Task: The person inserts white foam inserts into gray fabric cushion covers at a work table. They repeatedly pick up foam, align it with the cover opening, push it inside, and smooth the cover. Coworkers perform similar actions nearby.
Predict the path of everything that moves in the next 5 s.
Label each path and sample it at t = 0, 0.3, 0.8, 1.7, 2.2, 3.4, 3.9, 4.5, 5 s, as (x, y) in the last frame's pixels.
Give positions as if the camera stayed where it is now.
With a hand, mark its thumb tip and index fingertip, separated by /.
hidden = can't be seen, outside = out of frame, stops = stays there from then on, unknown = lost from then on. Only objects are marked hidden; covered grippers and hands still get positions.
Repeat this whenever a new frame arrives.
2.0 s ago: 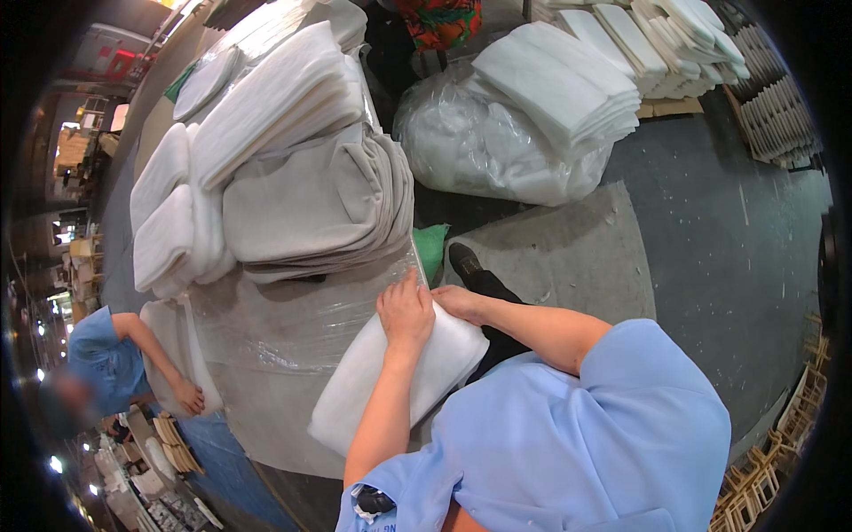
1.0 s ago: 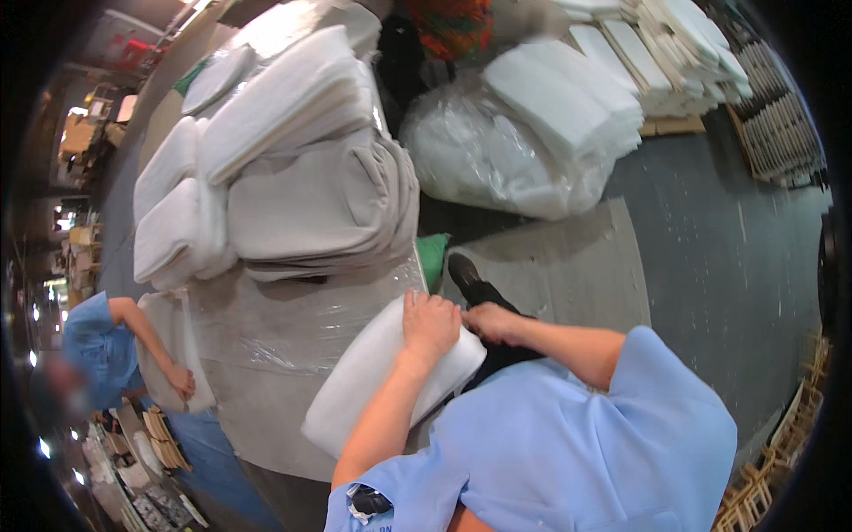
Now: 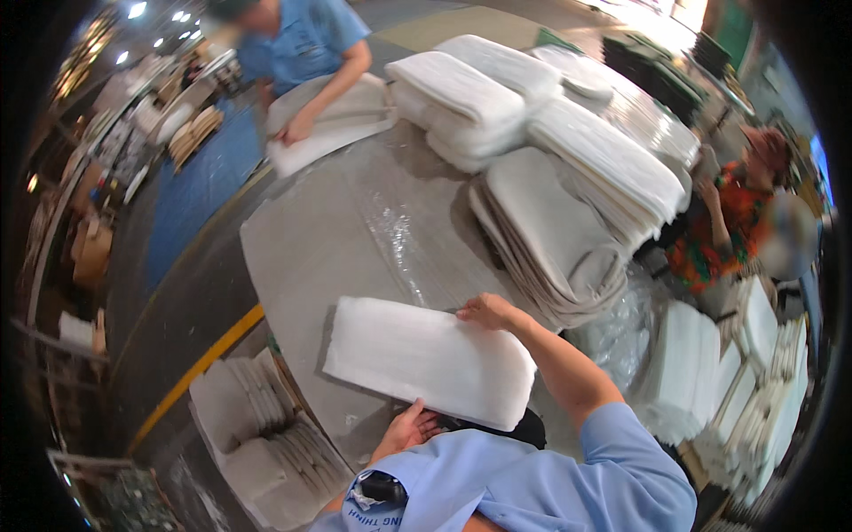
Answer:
white foam pad: (429, 362) (423, 363) (430, 272) (435, 354) (455, 358) (437, 347) (429, 348) stops
left hand: (421, 396)/(435, 403) (422, 391)/(426, 394) (407, 317)/(397, 300) (434, 325)/(421, 307) (496, 382)/(513, 353) (509, 376)/(526, 349) (508, 379)/(525, 352) (502, 392)/(522, 369) (494, 401)/(518, 379)
right hand: (455, 313)/(462, 313) (448, 336)/(455, 325) (492, 307)/(492, 287) (417, 430)/(417, 428) (537, 370)/(529, 372) (522, 358)/(502, 357) (515, 361)/(499, 361) (500, 372)/(484, 366) (497, 384)/(480, 378)

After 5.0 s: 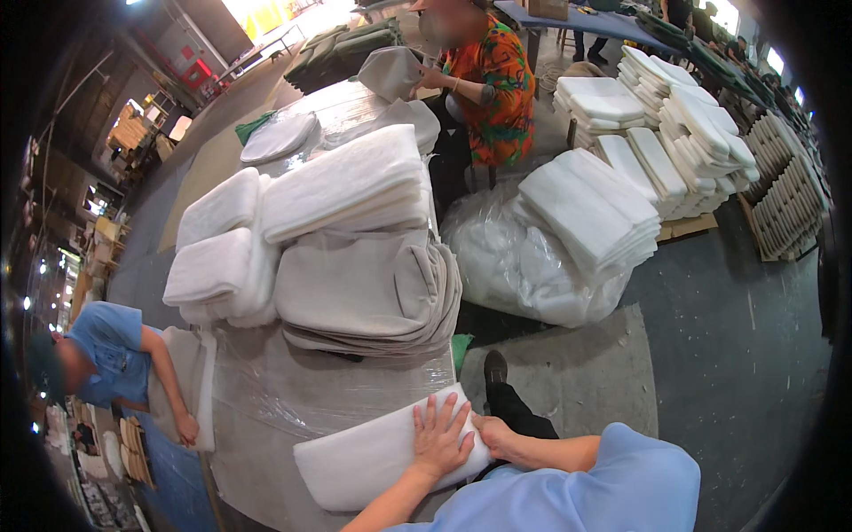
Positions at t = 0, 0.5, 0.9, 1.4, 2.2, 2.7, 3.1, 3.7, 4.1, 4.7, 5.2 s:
white foam pad: (390, 452) (397, 455) (403, 455) (406, 452) (415, 449) (430, 447) (419, 447) (419, 447) (411, 448) (421, 446) (423, 448)
small wad of torn white fiber: hidden hidden hidden hidden hidden (482, 391) (465, 393) (478, 382) (461, 381) (481, 378) (473, 421)
left hand: (473, 434)/(469, 404) (493, 432)/(490, 404) (486, 433)/(481, 403) (476, 440)/(469, 408) (462, 441)/(456, 407) (465, 417)/(466, 388) stops
right hand: (470, 412)/(456, 421) (468, 424)/(453, 429) (483, 411)/(464, 420) (474, 424)/(465, 436) (444, 439)/(435, 442) (479, 389)/(461, 400) (455, 393)/(444, 401) (472, 379)/(457, 387) (451, 382)/(445, 389) (469, 373)/(459, 385) (459, 421)/(455, 424)

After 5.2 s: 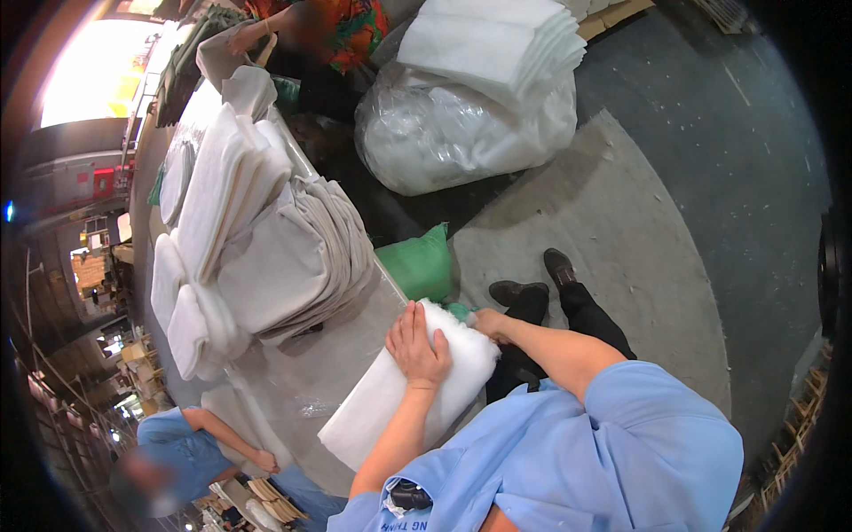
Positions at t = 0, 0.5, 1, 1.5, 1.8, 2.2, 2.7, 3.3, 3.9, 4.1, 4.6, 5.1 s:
white foam pad: (410, 384) (404, 386) (408, 387) (411, 388) (410, 385) (408, 383) (407, 381) (414, 387) (410, 383) (408, 383) (413, 389) (394, 391)
small wad of torn white fiber: (471, 319) hidden hidden hidden hidden hidden hidden hidden hidden hidden (503, 363) (480, 345)
left hand: (439, 334)/(419, 305) (444, 326)/(422, 298) (445, 314)/(434, 303) (437, 305)/(434, 303) (431, 304)/(435, 292) (427, 301)/(426, 284) (432, 288)/(429, 273) (457, 350)/(459, 341) (464, 356)/(465, 332) (485, 376)/(479, 345) (485, 370)/(476, 340) (485, 364)/(476, 336)
right hand: (455, 327)/(456, 330) (421, 305)/(416, 319) (424, 314)/(424, 323) (441, 290)/(437, 313) (430, 307)/(424, 323) (433, 314)/(435, 326) (442, 332)/(435, 331) (449, 329)/(450, 339) (457, 347)/(451, 351) (455, 342)/(448, 347) (482, 349)/(478, 367) (462, 352)/(469, 359)

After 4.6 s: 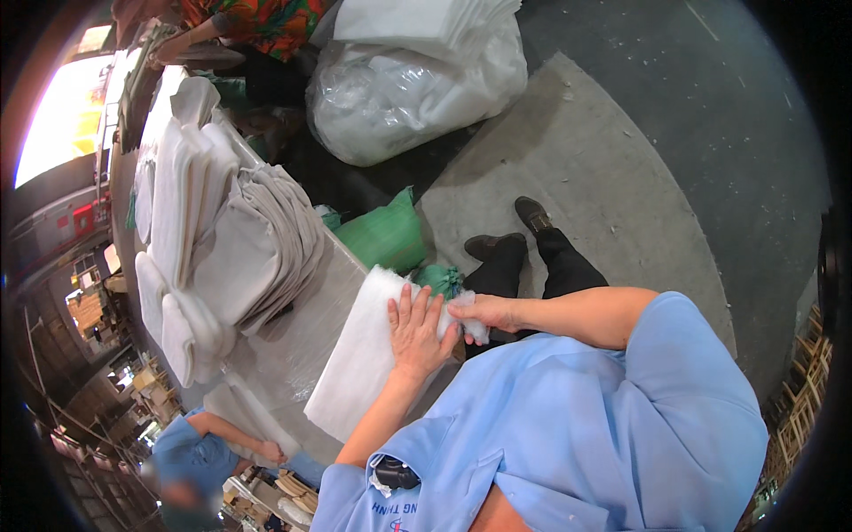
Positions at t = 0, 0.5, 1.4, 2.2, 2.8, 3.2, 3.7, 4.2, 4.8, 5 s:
white foam pad: (383, 356) (369, 362) (382, 355) (330, 372) (335, 354) (341, 351) (339, 351) (347, 349) (345, 349) (339, 350)
small wad of torn white fiber: (471, 317) (451, 303) (454, 319) (345, 329) (313, 274) (327, 268) (384, 273) (365, 278) (338, 284) (375, 316)
left hand: (454, 326)/(439, 297) (453, 321)/(439, 293) (439, 383)/(393, 361) (338, 398)/(312, 358) (322, 314)/(286, 282) (320, 303)/(297, 272) (312, 308)/(305, 288) (311, 300)/(295, 276) (310, 304)/(300, 279) (307, 308)/(297, 283)
right hand: (445, 306)/(447, 324) (434, 312)/(442, 319) (452, 350)/(438, 334) (322, 350)/(326, 351) (289, 277)/(305, 279) (304, 264)/(319, 279) (369, 268)/(377, 277) (310, 274)/(318, 272) (324, 289)/(331, 288) (358, 315)/(365, 312)

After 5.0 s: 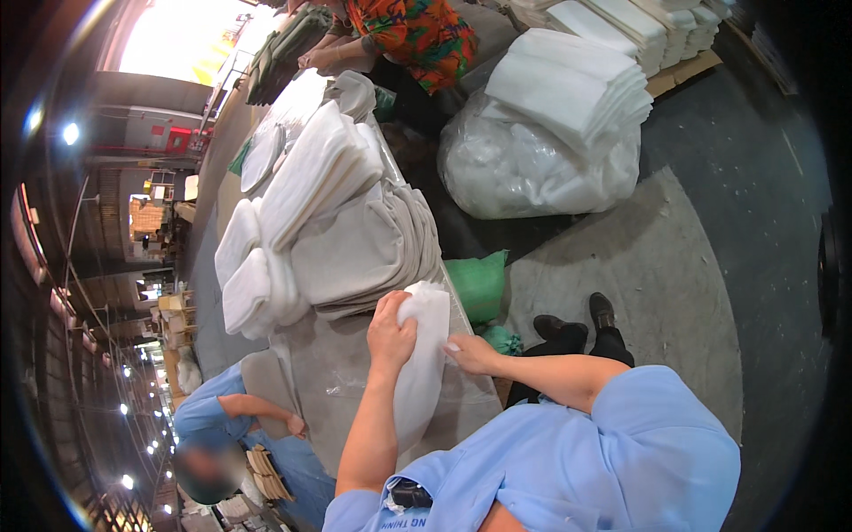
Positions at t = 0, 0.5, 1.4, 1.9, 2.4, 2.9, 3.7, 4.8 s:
white foam pad: (419, 362) (417, 365) (419, 364) (416, 364) (421, 359) (422, 357) (417, 353) (434, 401)
small wad of torn white fiber: (453, 347) (442, 359) (446, 301) (456, 335) (456, 313) (445, 304) (464, 309) (577, 278)
left hand: (407, 317)/(408, 293) (404, 319)/(398, 288) (407, 304)/(406, 285) (402, 305)/(404, 291) (405, 299)/(407, 285) (409, 298)/(409, 281) (407, 384)/(383, 360) (457, 437)/(438, 415)
right hand: (440, 340)/(445, 341) (433, 353)/(435, 348) (431, 301)/(434, 311) (449, 326)/(453, 336) (447, 318)/(453, 320) (434, 313)/(441, 305) (455, 315)/(452, 308) (545, 256)/(561, 264)

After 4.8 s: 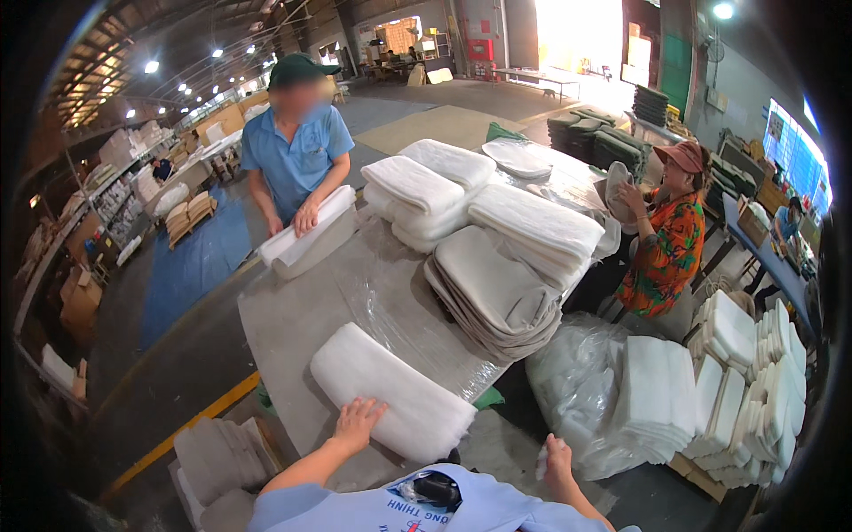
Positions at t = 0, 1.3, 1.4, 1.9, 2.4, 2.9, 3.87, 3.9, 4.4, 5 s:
white foam pad: (391, 392) (388, 387) (388, 387) (388, 387) (388, 387) (388, 387) (388, 387) (388, 387) (393, 398) (386, 375)
small wad of torn white fiber: (542, 462) (282, 462) (270, 469) (275, 406) hidden hidden hidden hidden hidden hidden
left hand: (367, 425)/(385, 402) (279, 465)/(277, 456) (269, 471)/(263, 464) (273, 406)/(270, 404) (291, 373)/(300, 376) (271, 377)/(279, 376) (312, 445)/(316, 440) (316, 442)/(321, 437) (360, 405)/(364, 409) (351, 375)/(356, 378)
right hand: (549, 432)/(547, 446) (321, 441)/(329, 441) (319, 418)/(322, 405) (316, 401)/(315, 383) (305, 409)/(304, 390) (300, 404)/(302, 386) (361, 349)/(365, 345) (376, 342)/(382, 338) (395, 376)/(407, 369) (403, 368)/(410, 382)

